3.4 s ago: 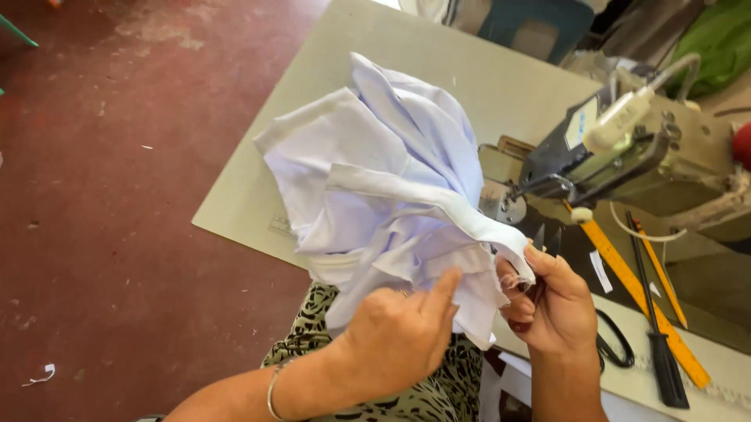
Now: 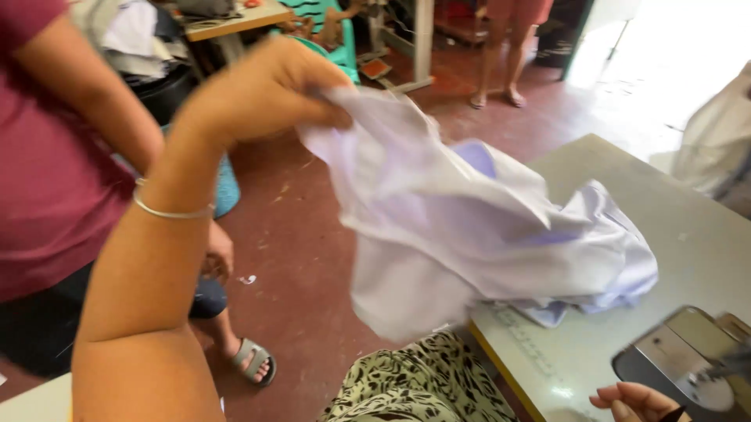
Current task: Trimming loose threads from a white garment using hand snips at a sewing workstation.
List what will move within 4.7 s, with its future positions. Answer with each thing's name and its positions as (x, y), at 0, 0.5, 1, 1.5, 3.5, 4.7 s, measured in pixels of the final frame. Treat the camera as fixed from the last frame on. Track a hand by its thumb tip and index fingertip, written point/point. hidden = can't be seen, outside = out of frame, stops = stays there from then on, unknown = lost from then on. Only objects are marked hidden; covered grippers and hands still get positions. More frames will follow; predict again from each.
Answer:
white garment: (469, 229) (102, 225) (48, 251) (411, 148) (525, 292) (562, 301)
left hand: (346, 131)/(359, 122) outside outside/(4, 60) (501, 103)/(509, 83) (622, 370)/(600, 354) (608, 233)/(616, 228)

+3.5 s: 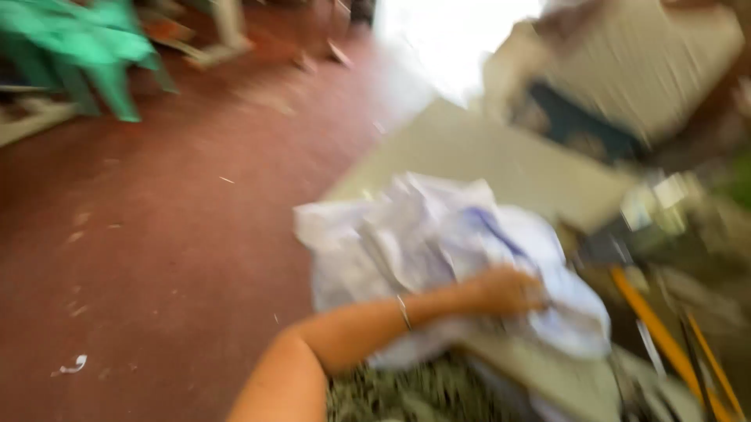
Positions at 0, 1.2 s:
white garment: (446, 258) (492, 259)
left hand: (538, 296)/(516, 288) (506, 189)/(510, 183)

